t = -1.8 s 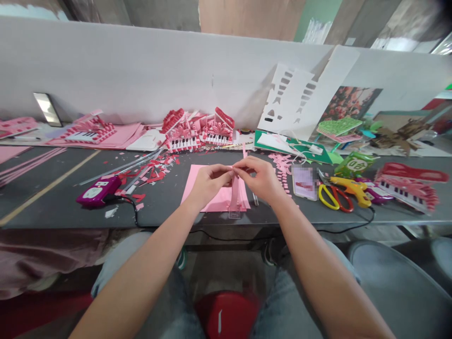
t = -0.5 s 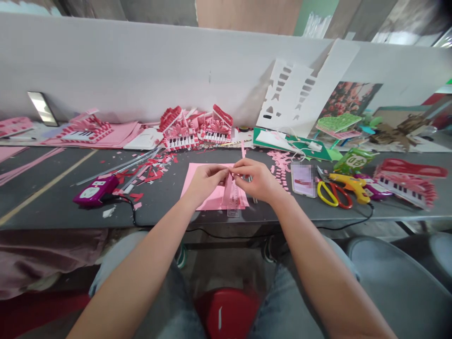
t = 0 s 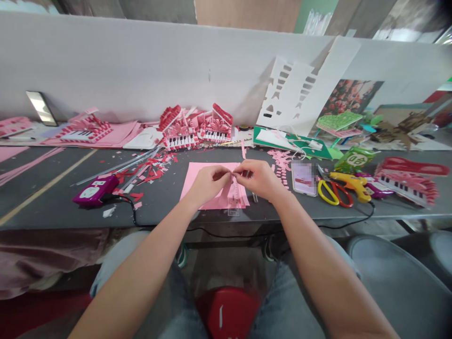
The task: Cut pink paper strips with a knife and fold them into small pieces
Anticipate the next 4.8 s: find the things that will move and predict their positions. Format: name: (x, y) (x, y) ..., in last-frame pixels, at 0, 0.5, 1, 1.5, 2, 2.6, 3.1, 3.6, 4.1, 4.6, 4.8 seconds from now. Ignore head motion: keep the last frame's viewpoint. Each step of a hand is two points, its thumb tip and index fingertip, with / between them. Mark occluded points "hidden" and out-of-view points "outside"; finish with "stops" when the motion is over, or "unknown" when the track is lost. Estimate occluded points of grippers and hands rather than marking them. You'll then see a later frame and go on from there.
pink paper strip: (230, 184) (234, 184) (230, 186) (228, 186) (229, 186) (233, 189) (244, 195) (242, 189) (249, 208) (246, 199) (246, 198)
left hand: (229, 175)/(232, 179) (233, 179)/(234, 181) (232, 178)/(232, 181) (232, 173)/(230, 177) (231, 170)/(229, 171) (229, 170)/(229, 173) (233, 170)/(230, 175) (232, 179)/(227, 183) (230, 194)/(224, 197) (233, 177)/(228, 183) (232, 184)/(228, 188)
right hand: (236, 176)/(233, 179) (237, 179)/(237, 182) (234, 178)/(236, 182) (232, 175)/(231, 180) (231, 174)/(227, 175) (229, 172)/(226, 174) (233, 172)/(235, 178) (227, 180)/(228, 182) (224, 195)/(227, 195) (228, 179)/(232, 181) (226, 185)/(227, 187)

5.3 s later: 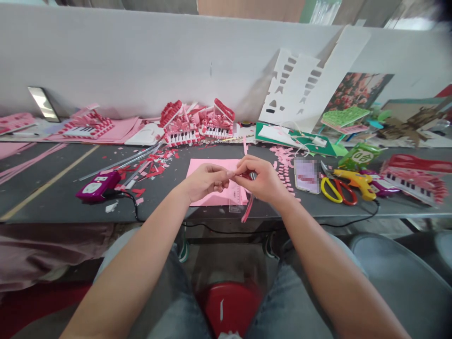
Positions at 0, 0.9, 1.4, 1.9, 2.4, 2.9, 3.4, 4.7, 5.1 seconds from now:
pink paper strip: (245, 191) (239, 182) (239, 182) (239, 183) (237, 181) (237, 182) (235, 180) stops
left hand: (237, 176)/(230, 181) (239, 182)/(234, 184) (237, 181)/(232, 185) (237, 184)/(232, 186) (237, 185)/(231, 187) stops
right hand: (229, 177)/(235, 179) (229, 182)/(234, 184) (228, 180)/(238, 185) (227, 183)/(234, 185) (227, 184)/(230, 186) (229, 184)/(235, 187) (228, 184)/(231, 185) (229, 185)/(229, 187) (229, 186)/(228, 188)

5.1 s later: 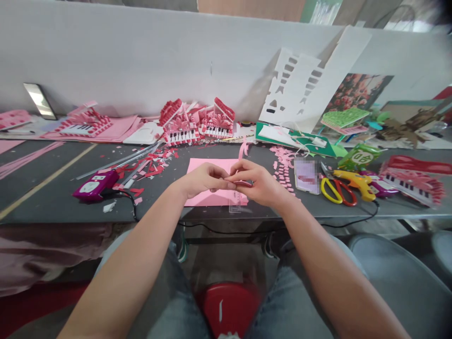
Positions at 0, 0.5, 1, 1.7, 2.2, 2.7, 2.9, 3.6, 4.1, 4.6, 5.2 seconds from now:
pink paper strip: (232, 180) (234, 182) (235, 183) (235, 182) (236, 182) (237, 184) (237, 183) (235, 181) (233, 177) (233, 175) (230, 170)
left hand: (237, 188)/(231, 188) (237, 187)/(232, 188) (236, 187)/(232, 188) (238, 186)/(232, 188) (239, 184)/(233, 188) (239, 188)/(231, 192) (239, 187)/(230, 192) (239, 184)/(231, 190) (237, 180)/(233, 186) (238, 177)/(233, 182) (230, 172)/(231, 173)
right hand: (229, 186)/(228, 188) (229, 185)/(233, 188) (228, 184)/(234, 188) (228, 184)/(236, 187) (228, 182)/(240, 185) (227, 186)/(242, 186) (224, 187)/(235, 186) (228, 186)/(233, 185) (236, 181)/(232, 179) (231, 175)/(237, 181) (255, 146)/(256, 149)

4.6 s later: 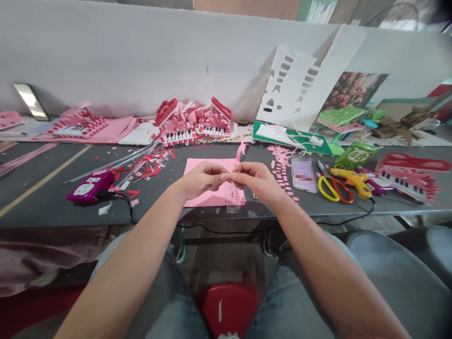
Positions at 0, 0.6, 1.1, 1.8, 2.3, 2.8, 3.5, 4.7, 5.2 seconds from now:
pink paper strip: (230, 175) (227, 170) (224, 165) (234, 174) (232, 174) (229, 180) (239, 187) (231, 176) (231, 176)
yellow hot glue gun: (355, 180) (355, 180) (355, 180) (355, 180) (354, 174) (374, 167) (303, 178) (310, 171) (367, 179)
left hand: (234, 177)/(230, 183) (227, 172)/(228, 174) (230, 162)/(228, 168) (241, 174)/(234, 180) (236, 177)/(232, 179) (231, 182)/(230, 183) (243, 191)/(241, 189) (235, 180)/(230, 179) (235, 180)/(230, 179)
right hand: (227, 176)/(234, 181) (252, 145)/(253, 149) (244, 163)/(241, 154) (239, 172)/(238, 177) (338, 161)/(340, 169) (369, 175)/(362, 182) (289, 195)/(304, 192) (296, 188)/(318, 184) (357, 180)/(375, 186)

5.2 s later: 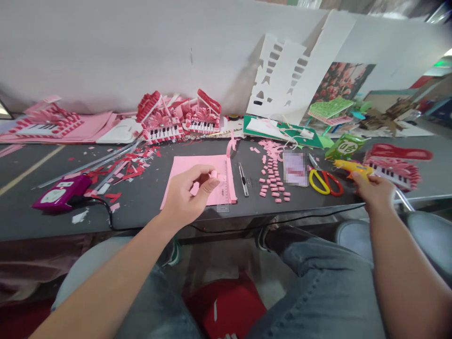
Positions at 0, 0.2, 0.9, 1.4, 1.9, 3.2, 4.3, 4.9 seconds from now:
pink paper strip: (217, 175) (219, 176) (227, 179) (232, 183) (233, 192) (232, 188) (229, 189) (264, 186)
yellow hot glue gun: (357, 170) (347, 170) (345, 174) stops
left hand: (221, 179)/(216, 178) (224, 181)/(219, 181) (230, 179)/(229, 182) (232, 183)/(232, 188) (244, 197)/(238, 198) (238, 195)/(238, 190) (233, 193)/(232, 192) (237, 201)/(235, 192)
right hand: (347, 173)/(364, 178) (344, 174)/(358, 180) (244, 189)/(246, 182) (242, 190)/(236, 190) (243, 192)/(237, 194) (231, 188)/(232, 196) (229, 188)/(230, 198) (260, 189)/(263, 190)

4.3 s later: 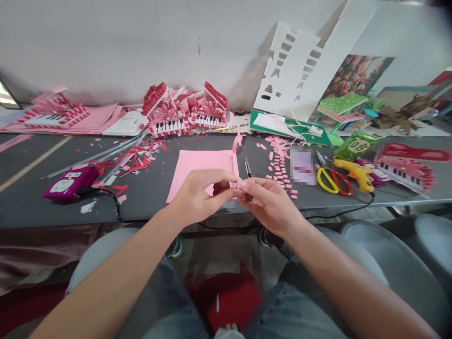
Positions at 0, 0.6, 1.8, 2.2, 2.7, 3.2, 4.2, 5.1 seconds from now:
pink paper strip: (239, 184) (272, 183) (271, 199) stops
long pink paper strips: (235, 166) (235, 166) (235, 166) (235, 166) (235, 170) (236, 173) (240, 179) (231, 173)
short pink paper offcut: (239, 137) (239, 137) (239, 137) (239, 137) (230, 141) stops
left hand: (243, 188)/(241, 188) (245, 197)/(243, 188) (237, 195)/(239, 190) (239, 194)/(236, 188) (231, 180)/(236, 182) (231, 164)/(233, 163) (233, 172)/(235, 165) (217, 171)/(224, 171)
right hand: (239, 182)/(238, 194) (267, 185)/(271, 186) (272, 191)/(272, 194) (251, 168)/(245, 167) (230, 148)/(232, 143) (244, 169)/(233, 160) (243, 183)/(241, 186) (238, 177)/(231, 180)

